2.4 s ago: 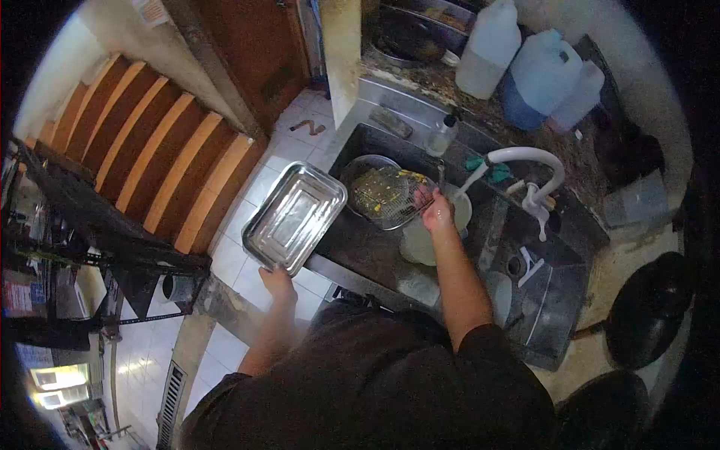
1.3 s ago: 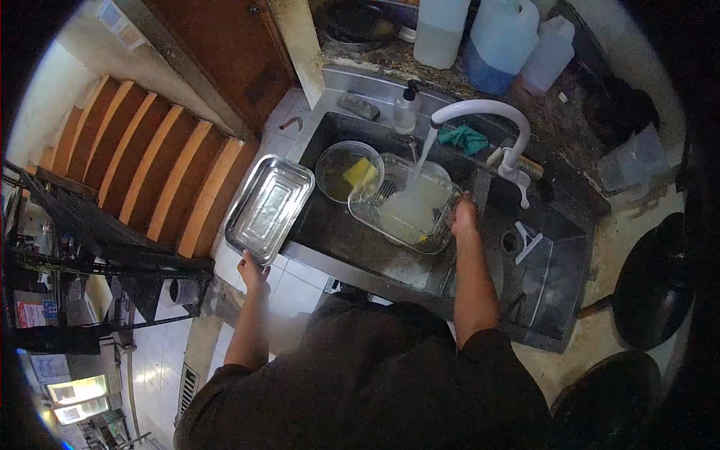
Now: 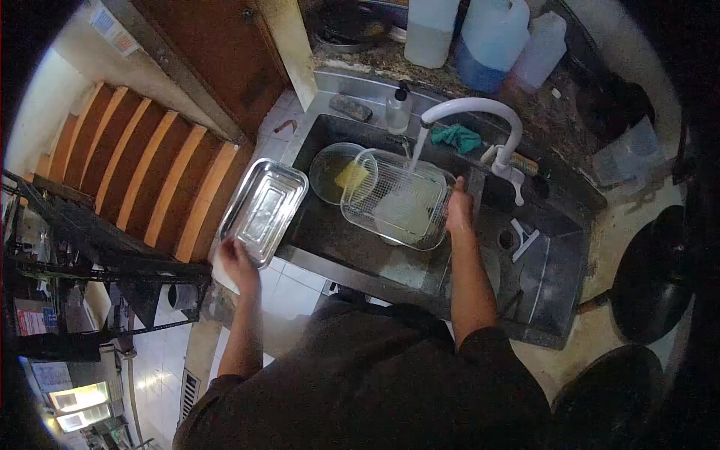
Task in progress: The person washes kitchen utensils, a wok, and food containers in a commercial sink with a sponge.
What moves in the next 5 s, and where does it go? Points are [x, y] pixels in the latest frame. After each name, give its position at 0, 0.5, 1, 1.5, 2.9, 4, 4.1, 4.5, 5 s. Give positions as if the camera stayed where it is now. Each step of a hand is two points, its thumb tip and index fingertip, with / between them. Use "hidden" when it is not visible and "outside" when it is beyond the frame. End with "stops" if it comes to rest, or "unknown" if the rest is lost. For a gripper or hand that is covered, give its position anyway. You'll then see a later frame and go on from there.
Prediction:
wire mesh basket: [398, 199] [413, 168] [414, 171] [425, 176] [375, 186] [340, 182] [354, 181] [355, 194] [350, 184]
yellow scrub brush with white handle: hidden hidden hidden hidden hidden [451, 240] [393, 229] [384, 206] [358, 212]
left hand: [238, 240]/[232, 238] [405, 152]/[403, 125] [428, 166]/[420, 154] [408, 163]/[409, 157] [350, 225]/[343, 211] [314, 238]/[304, 217] [324, 235]/[313, 214] [322, 245]/[321, 222] [315, 238]/[310, 215]
right hand: [459, 179]/[452, 189] [422, 134]/[432, 137] [439, 191]/[437, 184] [455, 210]/[456, 203] [462, 296]/[467, 293] [461, 240]/[465, 225] [408, 231]/[409, 212] [395, 199]/[386, 191] [374, 224]/[363, 217]

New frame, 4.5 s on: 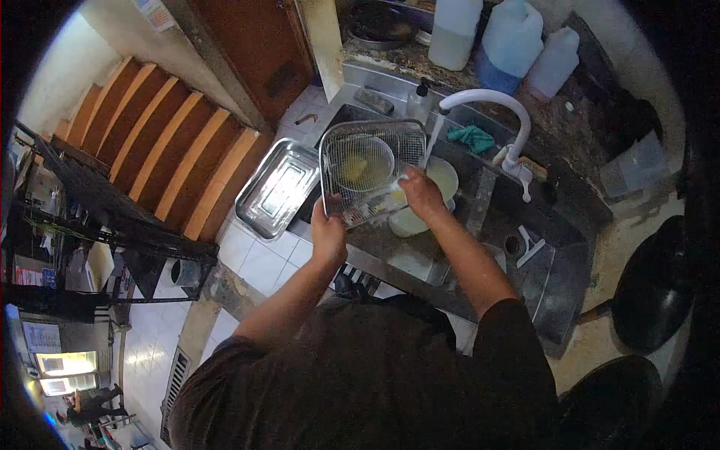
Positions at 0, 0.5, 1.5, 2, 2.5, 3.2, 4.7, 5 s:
wire mesh basket: [372, 170] [369, 161] [364, 159] [371, 176] [393, 176] [401, 173] [392, 163] [389, 161]
yellow scrub brush with white handle: [397, 192] [373, 189] [363, 171] [363, 141] [347, 156] [341, 145] [426, 186] [492, 222]
left hand: [336, 215]/[337, 193] [331, 206]/[328, 185] [343, 208]/[341, 196] [342, 219]/[327, 193] [350, 217]/[339, 186] [358, 209]/[355, 182] [347, 197]/[347, 172] [353, 194]/[351, 169]
right hand: [408, 186]/[400, 178] [387, 203]/[377, 195] [379, 180]/[376, 168] [366, 155]/[360, 146] [356, 168]/[351, 145] [344, 146]/[344, 133] [422, 192]/[419, 186] [497, 229]/[498, 220]

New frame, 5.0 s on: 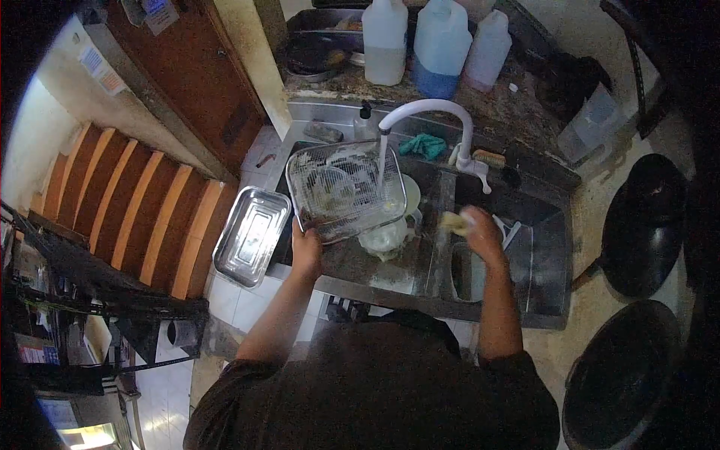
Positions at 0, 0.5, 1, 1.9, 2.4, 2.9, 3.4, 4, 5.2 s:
wire mesh basket: [345, 190] [358, 180] [329, 181] [355, 193] [375, 178] [403, 179] [382, 190] [393, 181] [358, 171]
yellow scrub brush with white handle: [457, 223] [486, 272] stops
left hand: [318, 229]/[311, 206] [333, 229]/[319, 206] [302, 227]/[286, 207] [331, 157]/[340, 145] [373, 151]/[392, 142] [376, 158]/[398, 148] [363, 211]/[377, 190] [352, 125]/[355, 139] [356, 142]/[349, 145]
right hand: [463, 228]/[463, 219] [412, 184]/[410, 175] [371, 167]/[372, 166] [389, 156]/[382, 147] [407, 162]/[403, 148] [434, 192]/[441, 173] [450, 181]/[439, 181] [436, 168]/[434, 175] [376, 133]/[381, 141]

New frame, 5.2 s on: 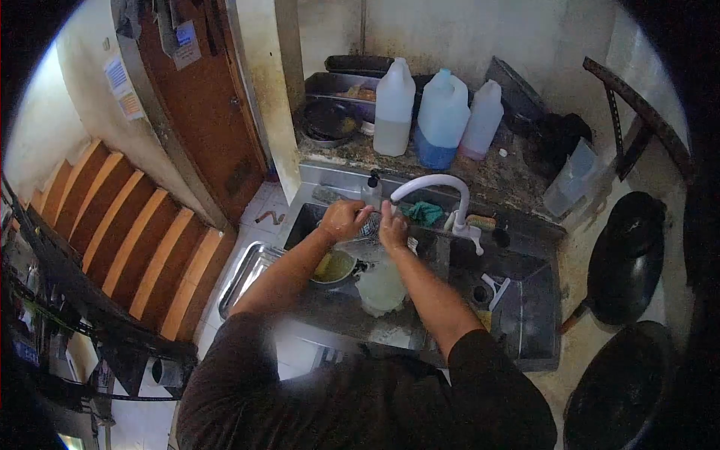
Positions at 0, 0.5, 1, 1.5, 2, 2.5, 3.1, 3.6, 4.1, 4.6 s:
wire mesh basket: [369, 236] [401, 234] [400, 238] [404, 236] [417, 245] [410, 241] [376, 230] [391, 244] [408, 247] [378, 255]
left hand: [371, 210]/[363, 212] [396, 212]/[387, 210] [405, 207]/[385, 215] [394, 206]/[390, 210] [414, 214]/[407, 216] [355, 196]/[364, 207] [390, 239]/[386, 212] [360, 211]/[345, 191] [347, 217]/[367, 223] [348, 231]/[352, 235]
right hand: [386, 202]/[388, 209] [435, 209]/[431, 221] [441, 213]/[434, 219] [437, 216]/[436, 232] [466, 235]/[456, 236] [473, 246]/[458, 245] [430, 243]/[415, 237] [448, 259]/[428, 252] [474, 251]/[452, 247] [419, 273]/[416, 267]

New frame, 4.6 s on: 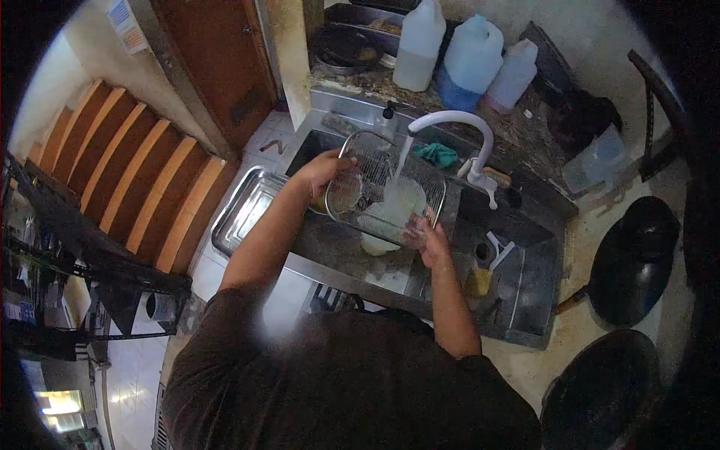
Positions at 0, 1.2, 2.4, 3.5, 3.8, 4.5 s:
rectangular stainless steel tray: [249, 211] [249, 211] [126, 363] [88, 436] [95, 447] [82, 430]
wire mesh basket: [385, 189] [261, 244] [176, 440] [98, 438] outside hidden
left hand: [355, 158]/[359, 164] [223, 302]/[197, 291] [185, 447]/[190, 445] [102, 444]/[109, 449] outside unknown
right hand: [427, 216]/[424, 209] [299, 302]/[296, 277] [117, 372]/[115, 367] [84, 433]/[84, 435] [89, 444]/[91, 447] unknown

